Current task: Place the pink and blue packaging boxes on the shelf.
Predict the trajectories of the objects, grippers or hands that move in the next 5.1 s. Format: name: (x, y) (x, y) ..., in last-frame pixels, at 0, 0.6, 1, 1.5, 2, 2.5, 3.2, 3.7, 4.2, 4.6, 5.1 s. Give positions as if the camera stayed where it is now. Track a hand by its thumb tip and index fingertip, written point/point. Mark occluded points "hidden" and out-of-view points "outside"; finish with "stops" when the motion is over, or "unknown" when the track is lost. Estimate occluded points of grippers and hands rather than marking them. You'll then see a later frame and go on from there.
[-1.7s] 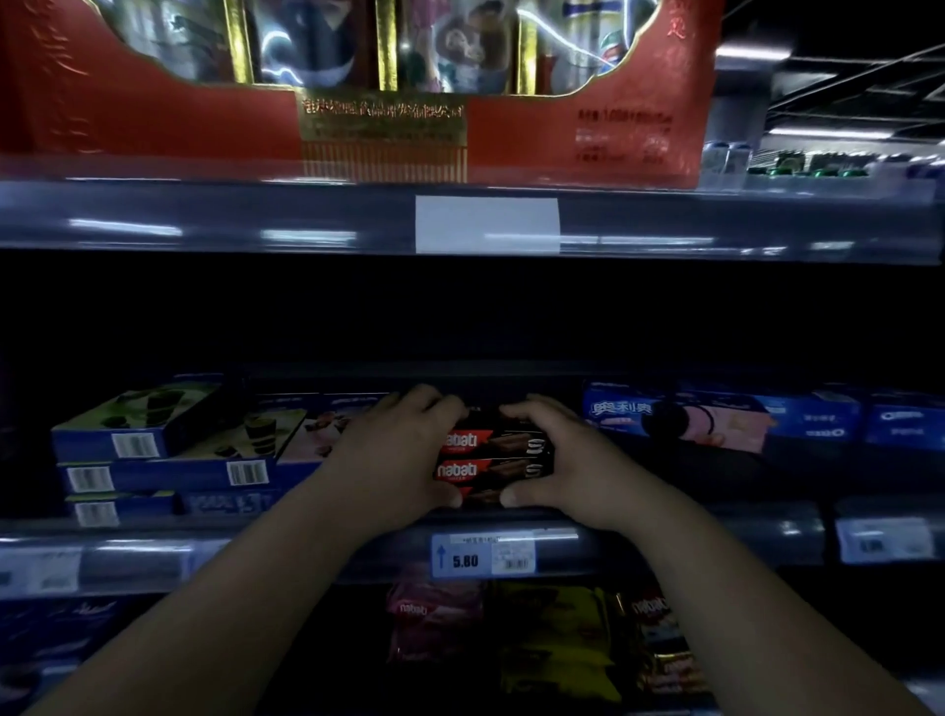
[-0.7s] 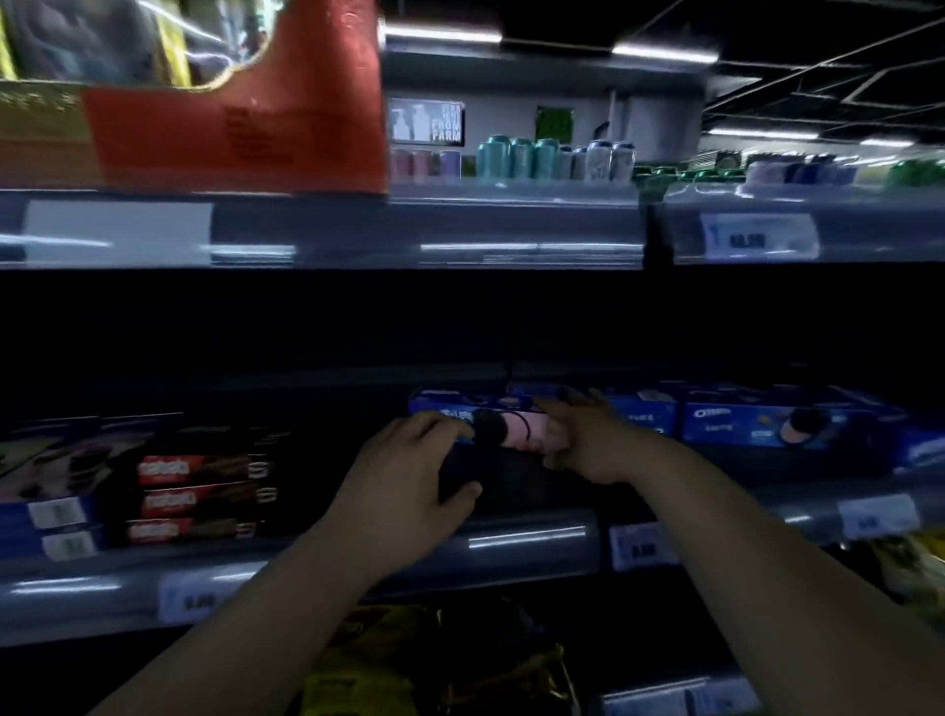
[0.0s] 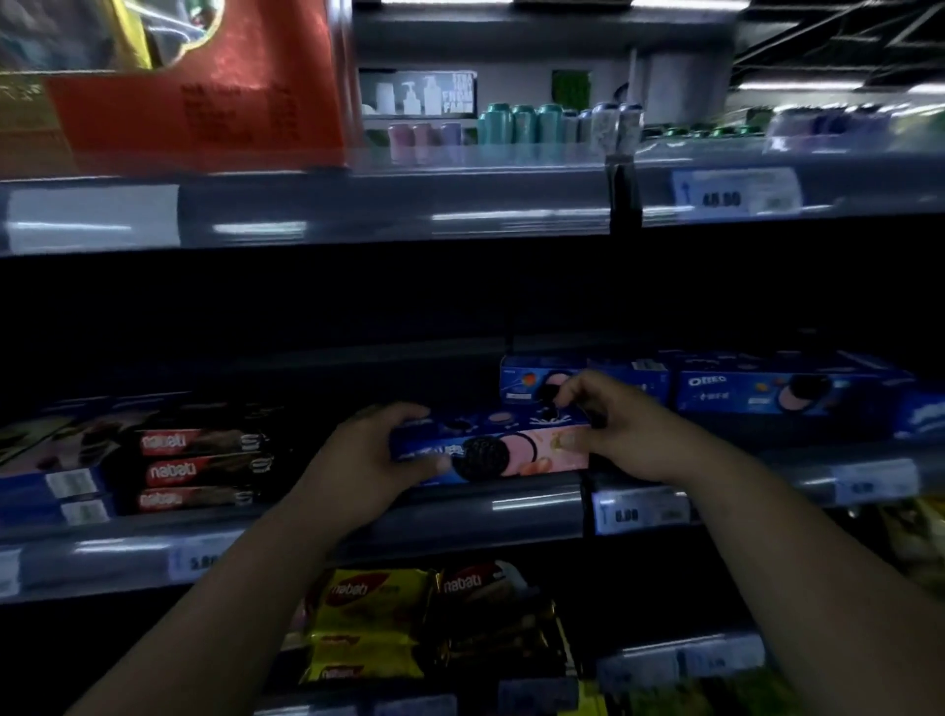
pink and blue Oreo box: (490, 449) (489, 459) (505, 452) (522, 457) (522, 457) (522, 457) (483, 468) stops
pink and blue Oreo box: (579, 379) (579, 379) (592, 381) (584, 339) (555, 461) (503, 405) (476, 407) (494, 409) stops
pink and blue Oreo box: (771, 390) (771, 390) (771, 390) (771, 390) (771, 390) (771, 390) (771, 390) (771, 390) (771, 390) (737, 388) (760, 366)
left hand: (450, 459)/(433, 406) (457, 473)/(438, 423) (558, 448)/(541, 387) (482, 359)/(478, 353) (602, 470)/(592, 427) (473, 414)/(467, 358) (387, 448)/(383, 412) (494, 405)/(477, 315) (824, 431)/(805, 368) (794, 421)/(779, 373) (793, 346)/(717, 345)
right hand: (556, 436)/(558, 408) (574, 422)/(565, 419) (619, 396)/(622, 336) (663, 360)/(674, 312) (588, 397)/(609, 339) (574, 410)/(575, 350) (552, 455)/(554, 355) (619, 444)/(643, 334) (860, 409)/(863, 334) (784, 400)/(771, 338) (845, 372)/(852, 327)

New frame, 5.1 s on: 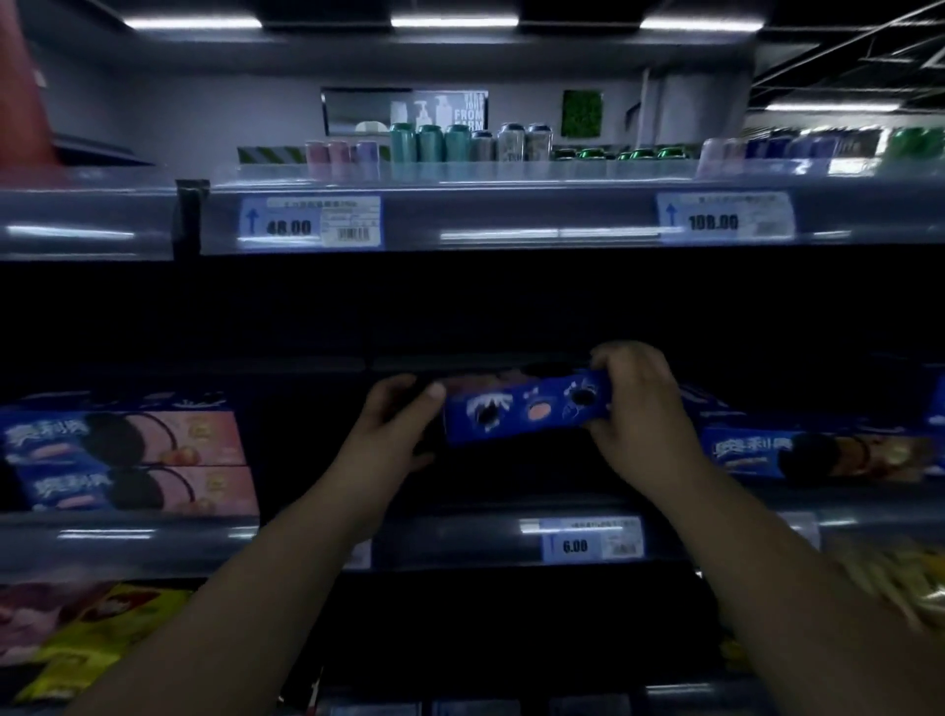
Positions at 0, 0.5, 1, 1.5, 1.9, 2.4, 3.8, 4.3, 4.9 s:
pink and blue Oreo box: (526, 403) (510, 429) (422, 388) (411, 474) (394, 481) (403, 477) (383, 484) stops
pink and blue Oreo box: (555, 404) (555, 404) (555, 404) (555, 404) (555, 404) (542, 402) (438, 410) (456, 362) (436, 471)
left hand: (444, 386)/(431, 378) (449, 427)/(457, 406) (446, 443)/(426, 426) (340, 479)/(352, 467) (367, 544)/(375, 456) (392, 515)/(378, 467) (385, 466)/(405, 428) (364, 430)/(379, 382) (386, 521)/(404, 431)
right hand: (596, 415)/(592, 367) (545, 440)/(610, 329) (461, 454)/(467, 405) (493, 477)/(477, 415) (484, 480)/(458, 437) (562, 427)/(579, 367) (486, 506)/(565, 340) (514, 381)/(533, 367) (502, 384)/(508, 328)

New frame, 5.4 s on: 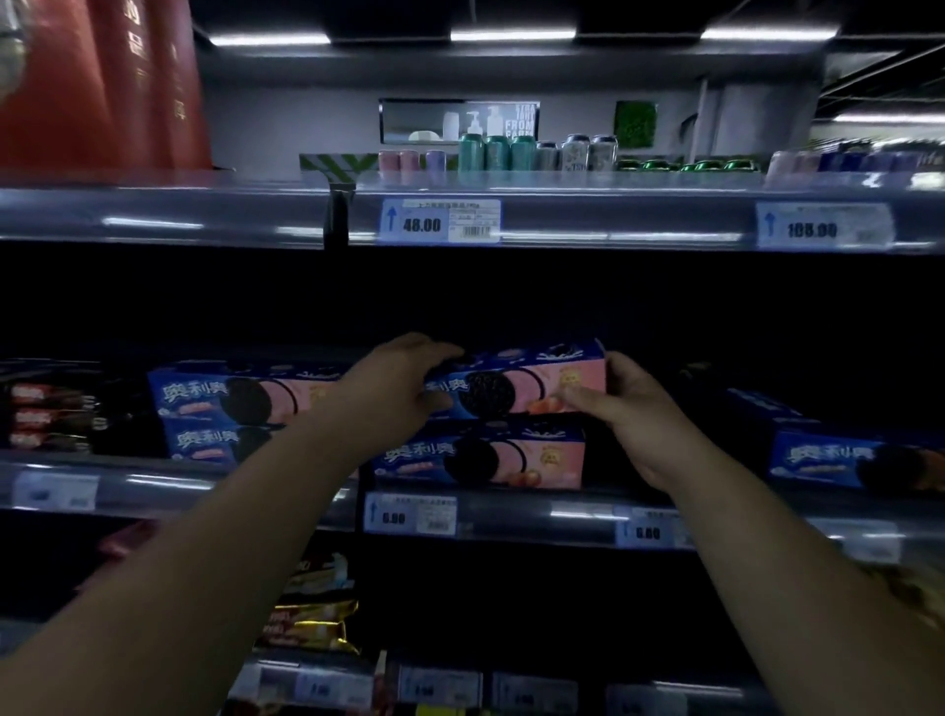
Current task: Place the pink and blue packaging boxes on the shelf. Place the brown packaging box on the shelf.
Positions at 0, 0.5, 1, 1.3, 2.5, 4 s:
pink and blue Oreo box: (478, 458) (478, 458) (471, 463) (460, 463) (620, 460) (620, 460)
pink and blue Oreo box: (505, 384) (481, 406) (475, 407) stops
brown and blue Oreo box: (864, 461) (864, 461) (864, 461) (864, 461) (903, 463) (757, 453)
brown and blue Oreo box: (753, 409) (753, 409) (753, 409) (753, 409) (753, 409) (743, 383)
left hand: (456, 395)/(463, 343) (425, 390)/(437, 337) (344, 425)/(342, 346) (343, 421)/(342, 345) (863, 476)/(829, 397) (762, 439)/(730, 416)
right hand: (561, 392)/(569, 367) (544, 431)/(547, 385) (534, 427)/(544, 377) (516, 435)/(537, 383) outside (751, 415)/(766, 410)

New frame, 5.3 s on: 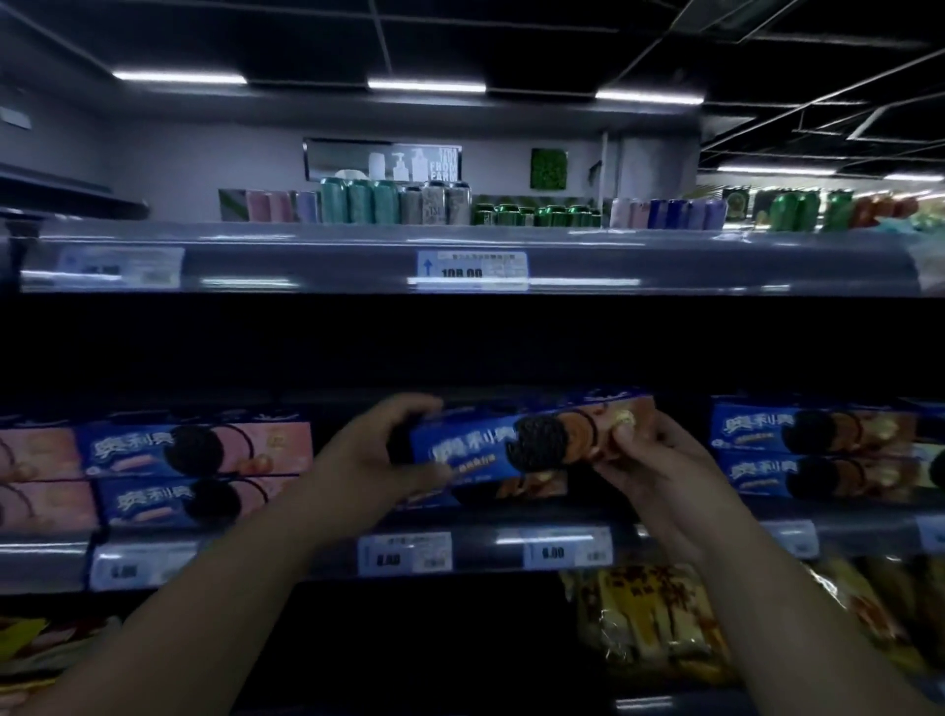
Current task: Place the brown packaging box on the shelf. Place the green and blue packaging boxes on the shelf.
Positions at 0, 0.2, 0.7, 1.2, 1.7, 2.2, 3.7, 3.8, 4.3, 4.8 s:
brown and blue Oreo box: (480, 492) (480, 492) (483, 496) (460, 493) stops
brown and blue Oreo box: (533, 438) (496, 409) (473, 441) (454, 442) stops
pair of brown and blue Oreo boxes: (812, 450) (812, 450) (812, 450) (812, 450) (812, 450) (817, 447) (657, 459) (656, 459) (647, 460) (647, 460)
green Oreo box: (929, 465) (929, 465) (929, 465) (929, 465) (929, 465) (929, 465) (929, 465) (929, 465) (929, 465) outside
left hand: (456, 474)/(448, 411) (421, 413)/(419, 366) (408, 481)/(376, 389) (510, 490)/(498, 391) (757, 498)/(719, 418) (779, 464)/(719, 395) (578, 491)/(524, 412) (573, 492)/(530, 406) (797, 579)/(773, 495) outside/(925, 424)
right hand: (615, 430)/(604, 413) (568, 422)/(570, 393) (540, 477)/(551, 433) (604, 483)/(627, 423) (912, 505)/(932, 465) (901, 467)/(897, 422) (747, 463)/(715, 431) (734, 452)/(747, 393) (857, 521)/(868, 451) outside

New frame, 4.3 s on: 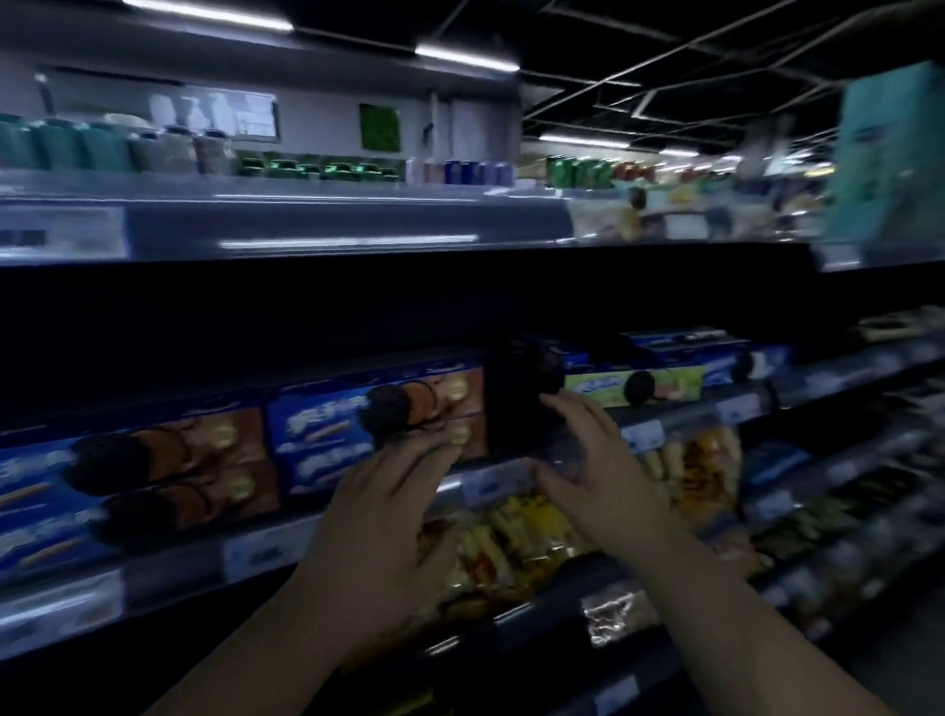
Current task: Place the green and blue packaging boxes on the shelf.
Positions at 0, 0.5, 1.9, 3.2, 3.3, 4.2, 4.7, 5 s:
green Oreo box: (635, 387) (661, 379) (586, 398) (604, 396) (604, 396) (602, 395) (602, 402) (580, 406)
blue, pink and green Oreo box: (561, 359) (561, 359) (561, 359) (569, 347) (555, 349) (603, 338) (566, 373) (555, 370)
left hand: (464, 527)/(456, 448) (630, 413)/(605, 357) (559, 412)/(538, 375) (572, 384)/(560, 398) (573, 383)/(563, 395) (574, 378)/(563, 386) (553, 385)/(545, 342) (533, 394)/(508, 356)
right hand: (527, 457)/(538, 391) (715, 391)/(722, 359) (609, 391)/(595, 373) (601, 337)/(576, 340) (578, 351)/(559, 345) (653, 339)/(656, 324) (632, 362)/(623, 337) (630, 368)/(623, 318)

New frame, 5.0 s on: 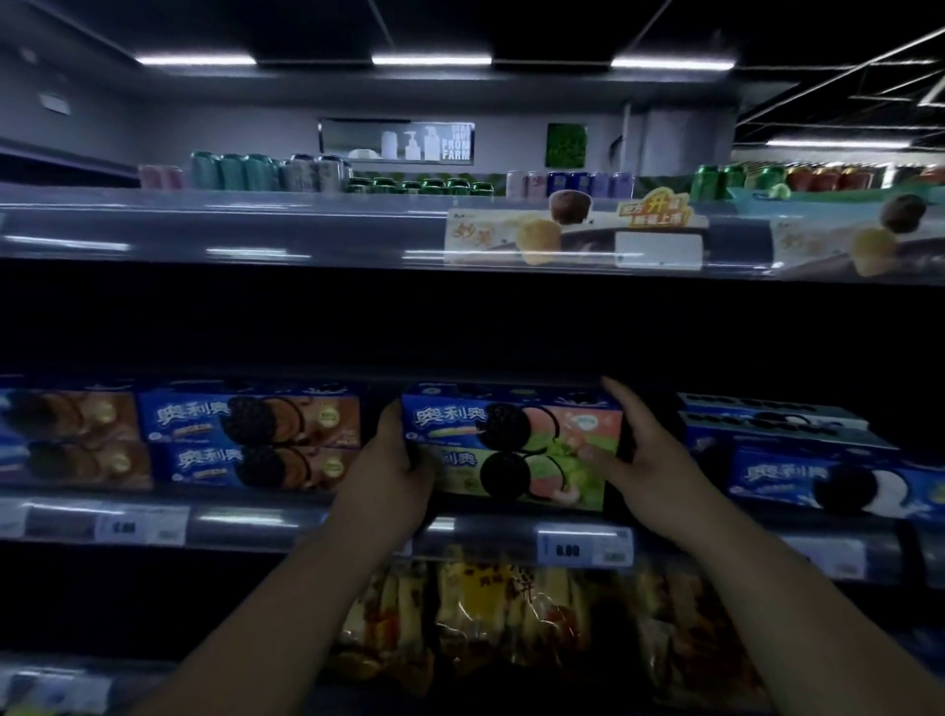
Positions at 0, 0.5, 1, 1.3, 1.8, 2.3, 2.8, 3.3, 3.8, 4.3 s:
green Oreo box: (505, 475) (504, 476) (452, 472) stops
blue, pink and green Oreo box: (509, 422) (507, 423) (468, 422) stops
dark blue Oreo box: (839, 484) (839, 484) (839, 484) (834, 483) (783, 487) (757, 490) (759, 490) (748, 490) stops
blue and white Oreo box: (783, 433) (783, 433) (783, 433) (783, 433) (783, 433) (770, 437) (791, 391) (777, 437) (780, 433) (775, 427)
blue and white Oreo box: (771, 410) (771, 410) (771, 410) (771, 410) (771, 410) (771, 410) (771, 410) (803, 415) (836, 420) (879, 443)
left hand: (432, 445)/(416, 392) (443, 479)/(392, 397) (698, 477)/(675, 384) (818, 485)/(781, 394) (762, 501)/(723, 435) (770, 526)/(754, 460) (754, 491)/(737, 429) (728, 496)/(724, 413) (741, 491)/(718, 414) (765, 505)/(746, 405)
right hand: (575, 443)/(599, 372) (576, 449)/(618, 368) (800, 471)/(828, 396) outside (916, 511)/(926, 448) (877, 462)/(860, 420) (903, 421)/(892, 383) (905, 428)/(852, 392) (835, 439)/(839, 424) (888, 467)/(906, 433)

